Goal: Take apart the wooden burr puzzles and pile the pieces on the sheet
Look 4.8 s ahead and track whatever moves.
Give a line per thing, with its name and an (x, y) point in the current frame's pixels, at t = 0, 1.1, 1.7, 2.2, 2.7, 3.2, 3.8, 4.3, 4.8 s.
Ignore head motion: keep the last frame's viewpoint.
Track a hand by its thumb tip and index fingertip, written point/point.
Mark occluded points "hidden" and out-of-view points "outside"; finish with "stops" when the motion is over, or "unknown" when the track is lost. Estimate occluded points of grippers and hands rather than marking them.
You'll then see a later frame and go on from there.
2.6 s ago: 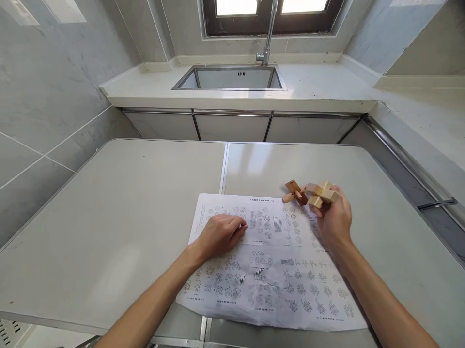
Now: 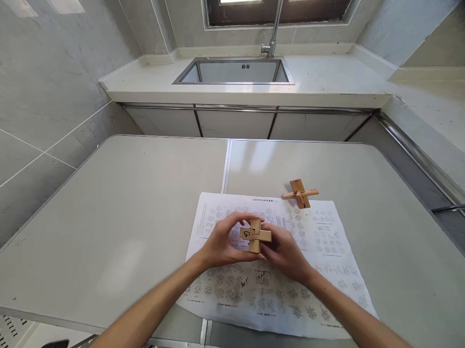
light wooden notched bar: (251, 234) (251, 231) (253, 227) (259, 230) (262, 236) (263, 241) (255, 232) (254, 241) (257, 246)
light wooden notched bar: (255, 237) (255, 234) (255, 229) (258, 234) (259, 239) (259, 227) (239, 207) (244, 206) (251, 216)
light wooden notched bar: (259, 235) (259, 232) (259, 227) (261, 230) (263, 235) (253, 225) (243, 213) (248, 211) (255, 222)
left hand: (265, 262)/(260, 219) (268, 257)/(259, 218) (265, 253)/(259, 212) (267, 261)/(265, 215) (267, 263)/(270, 219) (264, 249)/(267, 237) (241, 209)/(246, 212) (249, 217)/(250, 214) (256, 230)/(257, 227)
right hand: (256, 242)/(253, 239) (260, 237)/(260, 244) (259, 233)/(250, 228) (267, 218)/(255, 233) (263, 222)/(257, 235) (262, 222)/(258, 236) (254, 236)/(252, 229) (257, 232)/(257, 221) (260, 229)/(258, 229)

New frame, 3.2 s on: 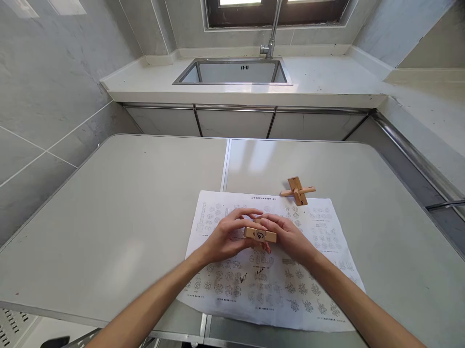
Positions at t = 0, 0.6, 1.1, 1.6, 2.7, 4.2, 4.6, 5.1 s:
light wooden notched bar: (260, 235) (252, 227) (252, 236) (255, 240) stops
light wooden notched bar: (256, 223) (238, 204) (242, 203) (249, 212) (255, 214) (256, 215) (247, 210) (239, 213)
light wooden notched bar: (251, 220) (241, 209) (246, 207) (253, 218) (259, 219) (258, 225) (256, 229) (260, 224)
left hand: (262, 243)/(265, 233) (239, 205)/(244, 209) (247, 213)/(248, 210) (254, 225)/(255, 223) (252, 227)/(245, 234) (254, 223)/(246, 224) (244, 220)/(239, 219) (237, 218)/(232, 217)
right hand: (260, 218)/(256, 232) (252, 233)/(250, 226) (255, 229)/(255, 218) (258, 226)/(256, 226) (261, 226)/(263, 216) (256, 232)/(258, 231) (255, 237)/(258, 237) (260, 228)/(263, 230)

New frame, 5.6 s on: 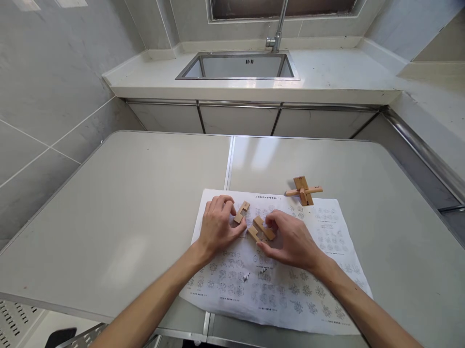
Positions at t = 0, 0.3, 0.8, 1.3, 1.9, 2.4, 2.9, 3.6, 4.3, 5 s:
light wooden notched bar: (255, 236) (261, 226) (252, 222) (239, 213) (217, 192) (214, 196) stops
light wooden notched bar: (242, 213) (242, 214) (246, 224) (233, 216) (213, 194) (210, 200) stops
light wooden notched bar: (264, 228) (269, 223) (259, 220) (246, 211) (222, 193) stops
left hand: (241, 217)/(235, 217) (243, 218)/(236, 220) (259, 237)/(256, 214) (247, 218)/(246, 199) (230, 201)/(230, 192) (248, 227)/(257, 230) stops
right hand: (261, 239)/(268, 229) (264, 228)/(270, 223) (261, 229)/(259, 225) (265, 224)/(261, 219) (264, 223)/(262, 223) (264, 223)/(261, 225) (263, 224)/(259, 225) (262, 223)/(258, 225) (262, 223)/(258, 225) (269, 216)/(273, 200)

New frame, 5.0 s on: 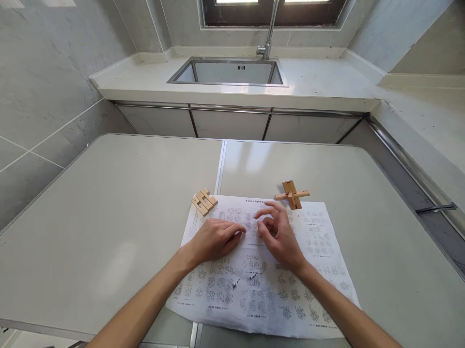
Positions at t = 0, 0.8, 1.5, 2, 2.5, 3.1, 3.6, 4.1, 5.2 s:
brown wooden slat with side notch: (292, 195) (289, 194) (267, 191) (268, 190) (263, 200) (271, 202) (252, 226) (247, 230) (246, 233)
brown wooden slat with centre slot: (292, 195) (291, 193) (267, 190) (268, 189) (262, 199) (268, 201) (248, 226) (243, 233) (242, 237)
brown wooden notched slat: (292, 194) (288, 194) (267, 191) (268, 191) (261, 200) (267, 201) (245, 226) (239, 231) (237, 235)
left hand: (241, 233)/(245, 234) (240, 233)/(244, 235) (241, 233)/(245, 235) (240, 233)/(244, 236) (240, 234)/(244, 236) (239, 234)/(244, 236) (251, 254)/(241, 203) (254, 260)/(246, 212) (248, 261)/(246, 214)
right hand: (259, 222)/(263, 206) (274, 215)/(284, 195) (269, 216)/(270, 214) (274, 211)/(279, 189) (270, 212)/(274, 205) (280, 202)/(286, 201) (262, 219)/(256, 218) (255, 223)/(252, 224) (252, 230)/(248, 234)

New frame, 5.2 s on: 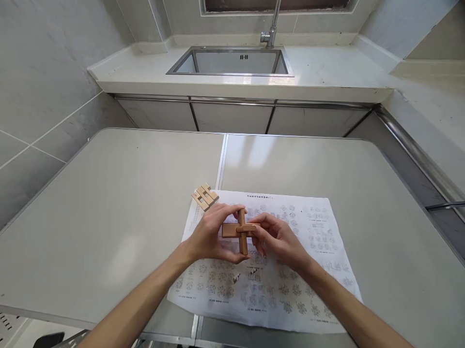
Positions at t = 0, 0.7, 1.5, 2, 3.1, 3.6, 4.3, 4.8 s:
brown wooden slat with side notch: (246, 228) (247, 235) (255, 207) (258, 206) (247, 216) stops
brown wooden slat with centre slot: (243, 232) (242, 231) (237, 222) (226, 208) (227, 212) (232, 223) stops
brown wooden notched slat: (238, 230) (237, 235) (238, 223) (228, 210) (229, 214) (243, 223) (243, 231) (244, 229)
left hand: (248, 256)/(247, 209) (247, 249)/(247, 209) (246, 245)/(240, 198) (227, 204)/(238, 196) (225, 203)/(241, 200) (231, 217)/(247, 218) (233, 226)/(251, 229) (234, 220)/(251, 221)
right hand: (253, 226)/(249, 229) (254, 228)/(248, 230) (269, 208)/(266, 208) (268, 209)/(267, 210) (260, 216)/(258, 214) (255, 228)/(250, 212) (251, 232)/(251, 232) (252, 231)/(252, 234)

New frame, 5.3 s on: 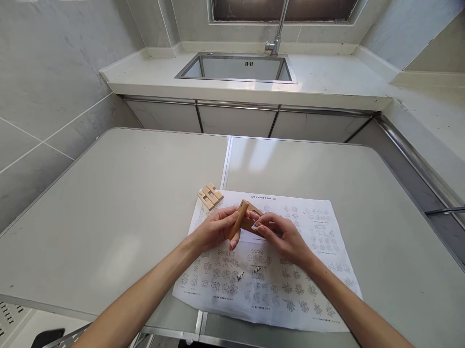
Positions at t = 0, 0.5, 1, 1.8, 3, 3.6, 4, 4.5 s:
brown wooden slat with side notch: (256, 212) (256, 212) (256, 212) (256, 212) (254, 235) (243, 214) (240, 209) (235, 202)
brown wooden slat with centre slot: (238, 220) (221, 201) (254, 228) (253, 237) (250, 244) (243, 224) (240, 219) (235, 211)
brown wooden notched slat: (250, 225) (253, 218) (271, 202) (268, 207) (257, 225) (243, 203) (239, 199) (234, 191)
left hand: (240, 214)/(254, 217) (223, 197)/(230, 200) (253, 232)/(253, 230) (256, 238)/(251, 235) (258, 257)/(263, 221) (250, 226)/(244, 204) (247, 220)/(240, 201) (240, 213)/(237, 199)
right hand: (258, 226)/(257, 230) (261, 221)/(260, 226) (275, 204)/(275, 210) (272, 208)/(272, 211) (264, 217)/(255, 215) (268, 213)/(263, 207) (268, 214)/(263, 210) (268, 215)/(262, 212)

